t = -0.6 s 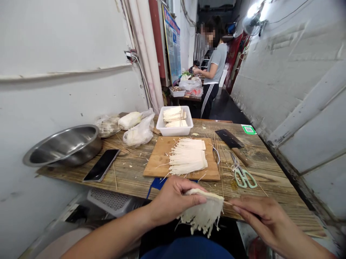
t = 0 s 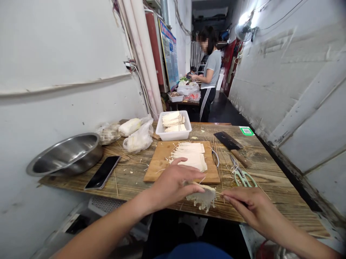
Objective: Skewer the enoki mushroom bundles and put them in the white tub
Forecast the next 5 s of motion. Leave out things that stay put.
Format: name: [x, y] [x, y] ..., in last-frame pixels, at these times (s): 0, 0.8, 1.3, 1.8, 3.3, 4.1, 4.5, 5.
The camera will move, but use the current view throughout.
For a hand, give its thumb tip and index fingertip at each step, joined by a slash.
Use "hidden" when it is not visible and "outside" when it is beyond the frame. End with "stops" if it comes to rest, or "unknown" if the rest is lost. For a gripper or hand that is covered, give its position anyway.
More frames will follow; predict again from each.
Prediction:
enoki mushroom bundle: [203, 196] [202, 194] [199, 190] [200, 196] [197, 190] [198, 187] [195, 192] [196, 191]
bamboo skewer: [220, 193] [222, 190] [223, 188] [221, 191] [216, 186] [217, 185] [218, 187] [219, 189]
left hand: [207, 193]/[209, 179] [202, 186]/[193, 188] [197, 183]/[201, 163] unknown
right hand: [226, 198]/[220, 203] [228, 194]/[217, 195] [228, 193]/[220, 193] [226, 195]/[218, 198] [218, 189]/[215, 197] [218, 188]/[215, 197] [219, 191]/[216, 198] [218, 193]/[216, 199]

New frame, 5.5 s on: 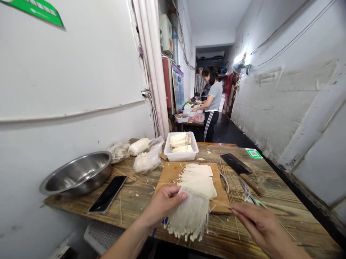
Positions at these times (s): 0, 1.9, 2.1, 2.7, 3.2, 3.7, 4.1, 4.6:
enoki mushroom bundle: [189, 213] [179, 139] stops
enoki mushroom bundle: [201, 185] [201, 185] [201, 185] [201, 185] [206, 187] [204, 186] [162, 170] [149, 184]
bamboo skewer: hidden hidden hidden hidden [241, 163] [230, 179] [225, 178] [213, 180]
left hand: [188, 194]/[191, 192] [161, 195]/[159, 188] [161, 193]/[158, 184] [209, 201]/[206, 176] [202, 193]/[206, 177] [196, 180]/[199, 168] [158, 162]/[159, 158] [139, 175]/[143, 169]
right hand: [236, 212]/[226, 207] [206, 148]/[205, 148] [237, 180]/[236, 183] unknown

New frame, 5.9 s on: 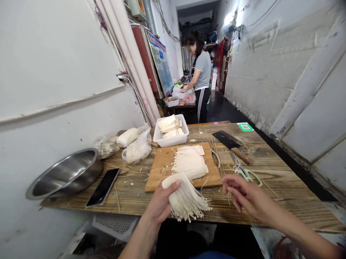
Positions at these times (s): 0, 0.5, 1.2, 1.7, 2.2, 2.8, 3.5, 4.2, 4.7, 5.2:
enoki mushroom bundle: [185, 196] [185, 199] [184, 200] [183, 199] [191, 202] [198, 209] [201, 211] [206, 212] [207, 212] [207, 209]
bamboo skewer: [215, 181] [204, 192] [213, 194] [212, 193] [214, 196] [218, 203] stops
left hand: [181, 182]/[182, 176] [184, 189]/[183, 181] [180, 189]/[180, 185] [183, 190]/[183, 187] [193, 196]/[193, 192] [199, 202]/[202, 201] [205, 203]/[205, 200] [205, 204]/[208, 199] [206, 206]/[209, 203] [205, 206]/[207, 197]
right hand: [230, 188]/[221, 183] [234, 204]/[213, 195] [256, 206]/[229, 195] [254, 205]/[229, 194] [250, 210]/[222, 197] [250, 209]/[225, 202] [248, 211]/[223, 203] [246, 210]/[220, 200] [240, 212]/[220, 206] [234, 209]/[213, 203]

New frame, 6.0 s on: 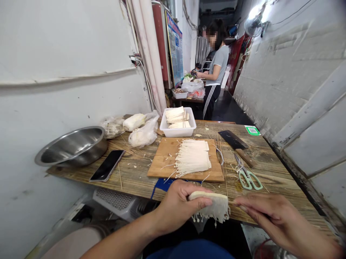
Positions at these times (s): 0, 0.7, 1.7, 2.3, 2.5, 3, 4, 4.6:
enoki mushroom bundle: [213, 206] [212, 208] [215, 216] [217, 213] [216, 214] [212, 217] stops
bamboo skewer: [232, 202] [230, 201] [237, 206] hidden hidden hidden [241, 202] [239, 201]
left hand: [213, 201]/[216, 199] [214, 202]/[216, 198] [213, 206]/[217, 203] [212, 209]/[219, 209] [212, 209]/[221, 212] [213, 207]/[221, 212] [214, 207]/[221, 212] [213, 203]/[216, 214]
right hand: [248, 211]/[230, 205] [236, 208]/[223, 208] [239, 213]/[236, 218] [248, 213]/[229, 209] [244, 212]/[230, 215] [242, 206]/[230, 205] [252, 208]/[235, 202] [242, 207]/[239, 215]

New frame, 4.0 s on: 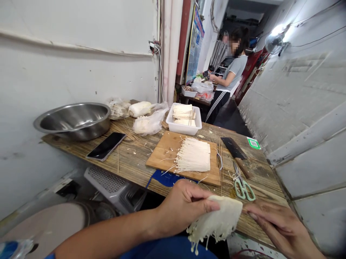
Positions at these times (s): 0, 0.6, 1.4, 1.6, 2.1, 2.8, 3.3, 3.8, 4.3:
enoki mushroom bundle: [218, 219] [214, 219] [220, 207] [224, 213] [222, 219] [212, 188] [205, 187] [204, 159] [186, 144]
bamboo skewer: [244, 209] [241, 207] [240, 212] [241, 214] [238, 204] [235, 193] [230, 189] [232, 162] [217, 137]
left hand: [222, 208]/[225, 214] [221, 204]/[220, 215] [222, 213]/[225, 204] [222, 210]/[228, 213] [222, 210]/[224, 214] [218, 163]/[219, 154] [212, 170]/[206, 172] [196, 156]/[198, 150] [177, 137]/[189, 137]
right hand: [254, 216]/[240, 207] [244, 213]/[237, 220] [248, 219]/[236, 212] [252, 224]/[238, 217] [239, 220]/[243, 236] [242, 197]/[232, 198] [238, 193]/[229, 191] [239, 169]/[230, 168] [193, 165]/[184, 162]

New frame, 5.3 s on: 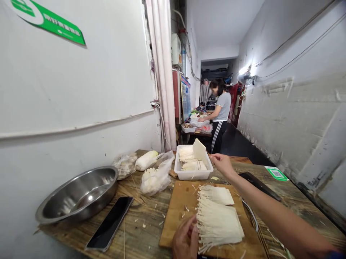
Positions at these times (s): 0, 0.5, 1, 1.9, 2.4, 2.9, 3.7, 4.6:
enoki mushroom bundle: [200, 150] [186, 150] [189, 152] stops
enoki mushroom bundle: [220, 224] [220, 224] [220, 224] [220, 224] [227, 222] [226, 221] [186, 217] [175, 205]
bamboo skewer: hidden hidden hidden hidden [266, 232] [257, 228] hidden [197, 191]
right hand: [209, 155]/[209, 158] [192, 148]/[193, 148] [221, 169]/[220, 169] [263, 245]/[269, 245] [271, 241]/[275, 248] [261, 234]/[254, 229] [188, 201]/[190, 198] [213, 196]/[200, 191]

